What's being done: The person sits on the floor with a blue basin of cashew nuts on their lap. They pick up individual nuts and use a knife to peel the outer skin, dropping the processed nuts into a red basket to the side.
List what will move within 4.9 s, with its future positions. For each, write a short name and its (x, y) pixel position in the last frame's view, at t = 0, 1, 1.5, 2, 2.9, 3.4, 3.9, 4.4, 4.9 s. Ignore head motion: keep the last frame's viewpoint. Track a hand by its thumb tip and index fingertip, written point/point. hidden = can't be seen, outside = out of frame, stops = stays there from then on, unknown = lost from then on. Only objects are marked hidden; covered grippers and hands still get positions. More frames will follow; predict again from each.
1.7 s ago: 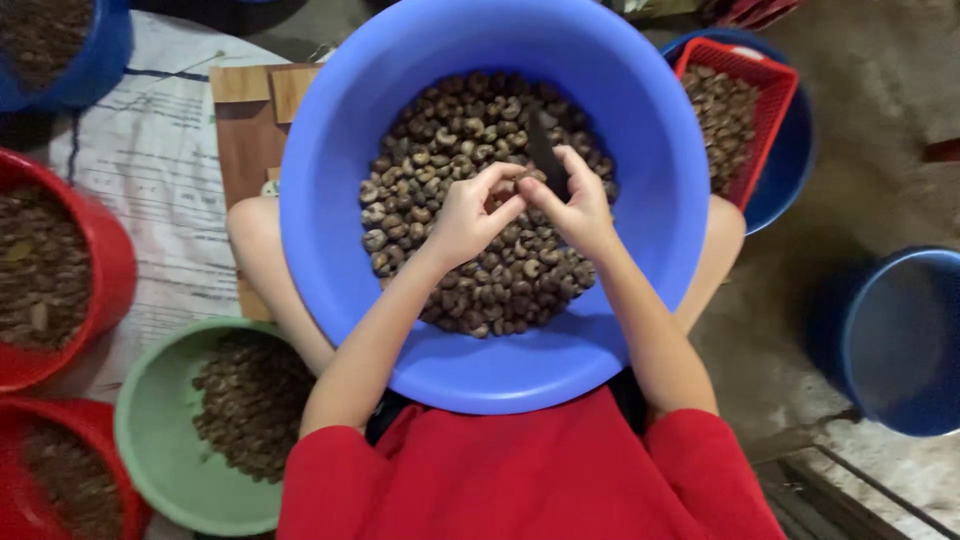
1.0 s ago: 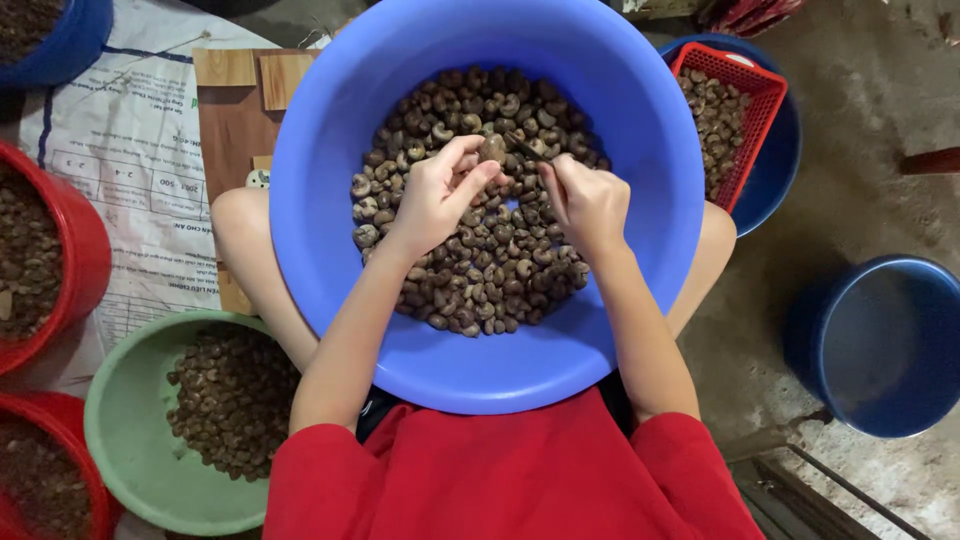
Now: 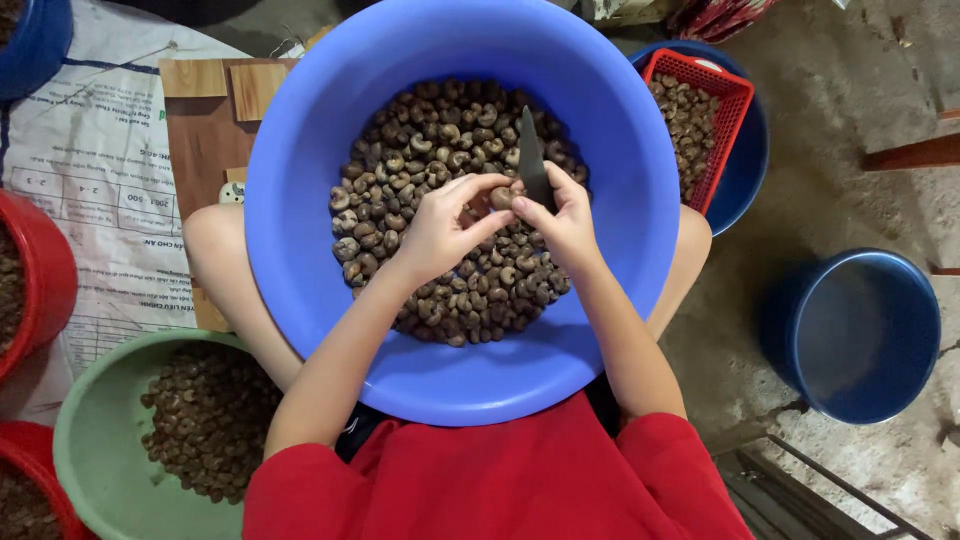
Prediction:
dark-bladed knife: (533, 165) (531, 166) (511, 171) (682, 113) (525, 151) (524, 166) (519, 158) (525, 142) (509, 157)
brown cashew nut: (502, 197) (499, 202) (491, 179) hidden hidden hidden hidden hidden hidden
brown cashew nut: hidden hidden hidden hidden (467, 139) (475, 154) (479, 158) (493, 170) (461, 150)
left hand: (508, 216)/(507, 182) (501, 220)/(505, 192) (492, 198)/(485, 181) (451, 222)/(450, 215) (468, 158)/(480, 148) (473, 170)/(485, 176) (475, 178)/(488, 183) (494, 191)/(489, 161) (463, 165)/(457, 132)
right hand: (514, 200)/(520, 186) (513, 197)/(517, 187) (517, 190)/(522, 191) (642, 121)/(650, 122) (525, 164)/(529, 150) (523, 177)/(527, 176) (520, 170)/(526, 168) (515, 171)/(509, 163) (514, 170)/(518, 166)

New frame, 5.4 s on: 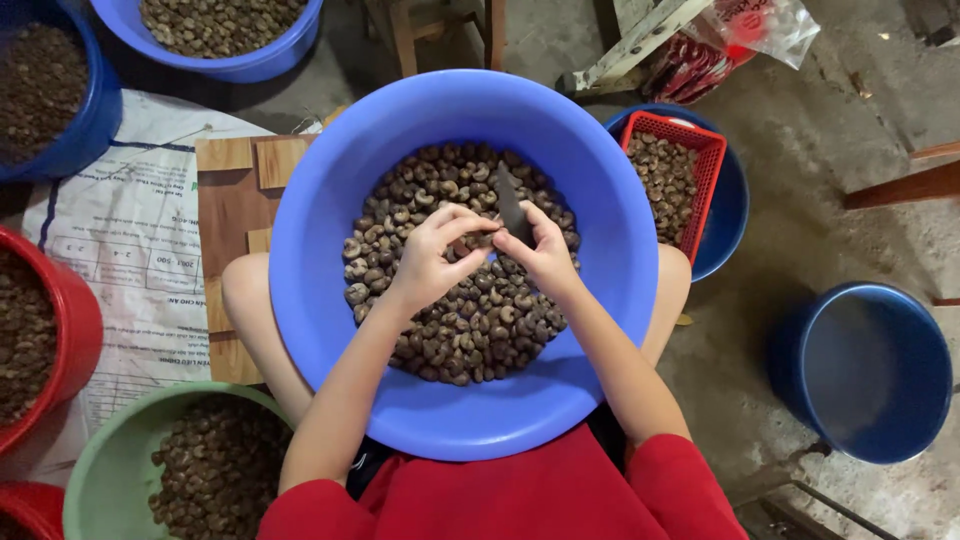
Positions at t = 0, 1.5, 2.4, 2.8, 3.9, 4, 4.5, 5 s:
dark-bladed knife: (511, 207) (729, 168) (635, 161) (608, 166) (532, 190) (532, 191) (521, 193) (494, 208)
brown cashew nut: hidden hidden hidden hidden hidden hidden (497, 216) (471, 199)
left hand: (483, 251)/(494, 224) (459, 223)/(422, 183) (505, 241)/(496, 241) (471, 233)/(499, 200) (511, 259)/(504, 249) (513, 247)/(503, 240) (498, 230)/(495, 207) (475, 211)/(469, 191)
right hand: (497, 237)/(500, 222) (708, 161)/(704, 161) (610, 167)/(615, 174) (587, 174)/(593, 178) (525, 203)/(534, 199) (522, 206)/(532, 203) (512, 210)/(517, 207) (509, 221)/(518, 224)

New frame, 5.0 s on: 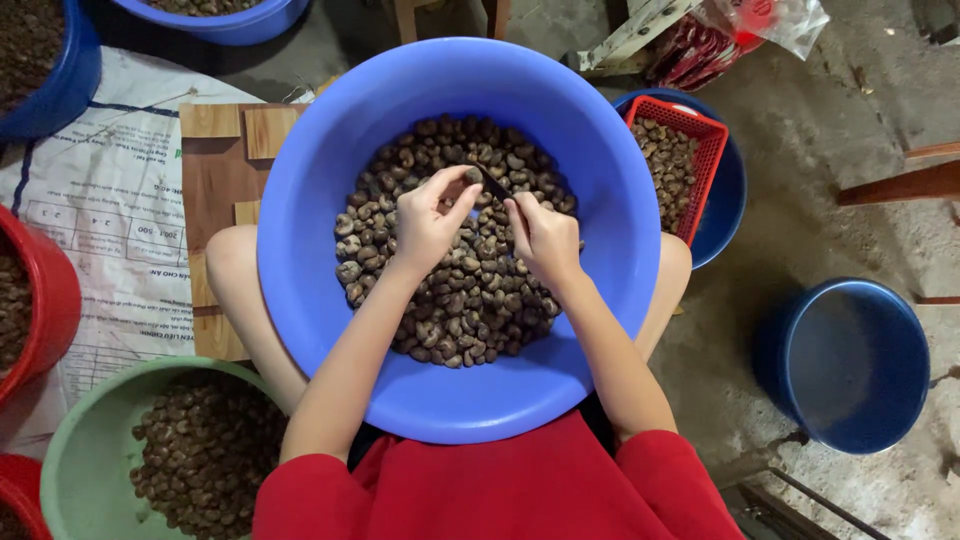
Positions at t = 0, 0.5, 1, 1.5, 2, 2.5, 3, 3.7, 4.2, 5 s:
dark-bladed knife: (495, 186) (528, 174) (534, 188) (510, 206) (523, 194) (529, 188) (504, 199) (541, 170) (720, 157) (499, 208)
brown cashew nut: (473, 175) (508, 208) (510, 212) (487, 202) (501, 236) (497, 207) (480, 195) (505, 214) hidden hidden
left hand: (476, 188)/(471, 167) (497, 220)/(498, 195) (500, 224)/(513, 227) (484, 218)/(488, 205) (501, 251)/(497, 227) (496, 218)/(497, 203) (484, 206)/(476, 206) (501, 222)/(502, 224) (410, 267)/(395, 245) (442, 226)/(425, 210)
right hand: (510, 200)/(519, 204) (520, 205)/(517, 191) (522, 213)/(519, 198) (517, 213)/(521, 213) (516, 225)/(517, 213) (515, 213)/(516, 205) (509, 209)/(518, 209) (531, 191)/(534, 194) (667, 148)/(714, 145) (505, 229)/(522, 219)

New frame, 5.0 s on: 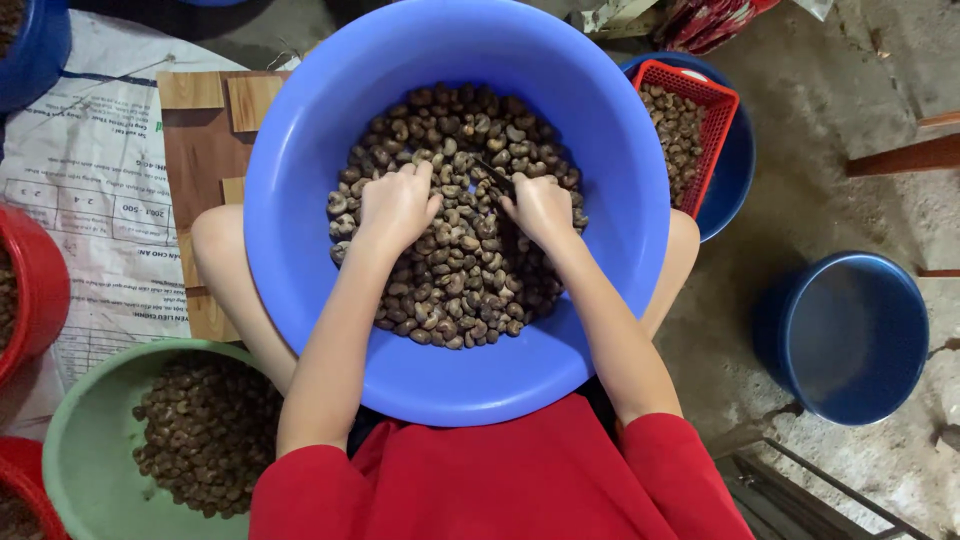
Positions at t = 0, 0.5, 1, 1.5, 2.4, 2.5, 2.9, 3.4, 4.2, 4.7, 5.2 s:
dark-bladed knife: (498, 177) (497, 154) (512, 148) (497, 177) (512, 159) (516, 160) (501, 182) (519, 162) (498, 164) (730, 130) (586, 133)
brown cashew nut: hidden (481, 183) (486, 180) (464, 158) (485, 189) (484, 185) (459, 160) (475, 184) (489, 190) hidden hidden
left hand: (438, 198)/(420, 180) (484, 201)/(480, 170) (488, 193)/(481, 174) (455, 168)/(469, 167) (489, 208)/(484, 176) (486, 201)/(482, 175) (459, 174)/(451, 152) (478, 198)/(469, 176) (492, 208)/(490, 190) (487, 218)/(484, 193) (500, 213)/(489, 206)
right hand: (504, 199)/(522, 189) (487, 179)/(489, 182) (493, 176)/(498, 172) (500, 190)/(503, 185) (491, 190)/(497, 180) (494, 187)/(497, 177) (505, 189)/(512, 190) (509, 179)/(514, 181) (502, 186)/(509, 184) (678, 127)/(731, 113) (554, 146)/(584, 130)

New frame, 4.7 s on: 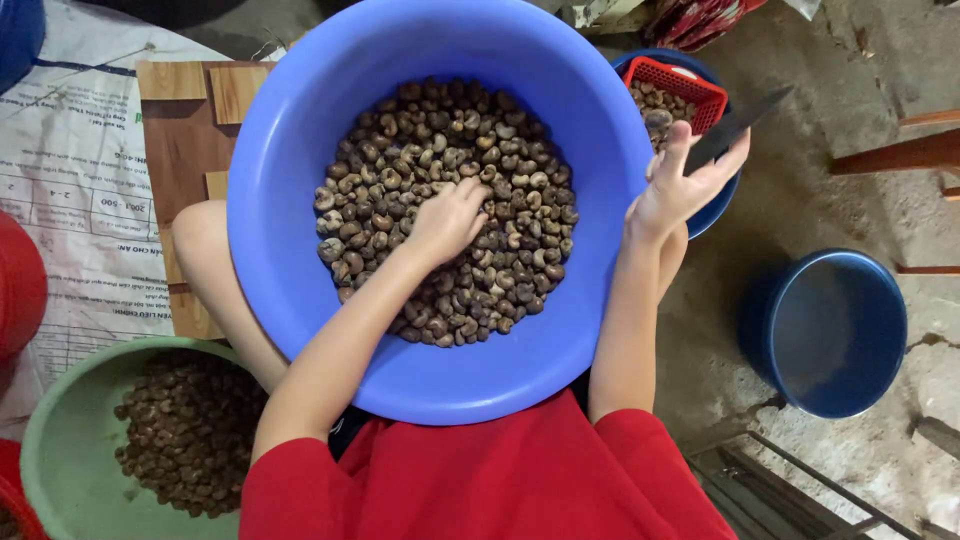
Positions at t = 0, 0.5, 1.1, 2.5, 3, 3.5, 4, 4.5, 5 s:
dark-bladed knife: (730, 131) (587, 131) (524, 135) (515, 148) (487, 163) (522, 152) (517, 152) (743, 116) (696, 112)
brown cashew nut: hidden hidden (503, 164) (494, 185) (464, 158) (483, 167) (468, 156) hidden hidden
left hand: (485, 215)/(483, 190) (498, 210)/(488, 203) (491, 171)/(497, 162) (495, 199)/(485, 173) (469, 170)/(460, 153) (483, 187)/(479, 171) (468, 171)/(466, 165) (454, 162)/(419, 120) (535, 213)/(564, 195)
right hand: (679, 127)/(732, 113) (554, 144)/(585, 128) (518, 162)/(510, 154) (503, 173)/(500, 174) (505, 179)/(512, 179) (506, 179)/(508, 173) (514, 168)/(519, 162) (687, 104)/(750, 102) (662, 113)/(703, 106)

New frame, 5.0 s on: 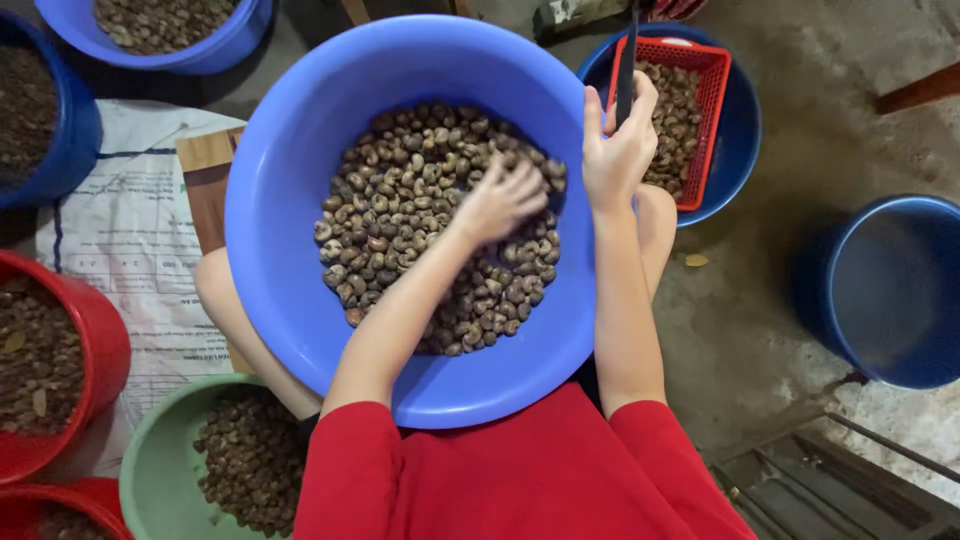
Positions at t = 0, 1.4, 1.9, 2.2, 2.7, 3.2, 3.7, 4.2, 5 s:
dark-bladed knife: (626, 78) (486, 136) (465, 142) (465, 158) (462, 178) (445, 185) (447, 186) (466, 176) (461, 171)
brown cashew nut: hidden hidden (408, 182) (444, 180) (444, 182) (417, 181) (413, 181) (404, 178) (449, 207)
left hand: (517, 211)/(541, 188) (344, 219)/(340, 211) (415, 196)/(411, 180) (434, 199)/(434, 167) (437, 198)/(452, 190) (416, 194)/(425, 175) (408, 189)/(424, 196) (402, 192)/(419, 203) (453, 223)/(442, 198)
right hand: (593, 88)/(631, 70) (497, 154)/(500, 135) (466, 172)/(469, 171) (448, 193)/(455, 173) (450, 200)/(461, 174) (461, 200)/(456, 189) (464, 200)/(459, 188) (470, 193)/(466, 183) (455, 204)/(457, 185)

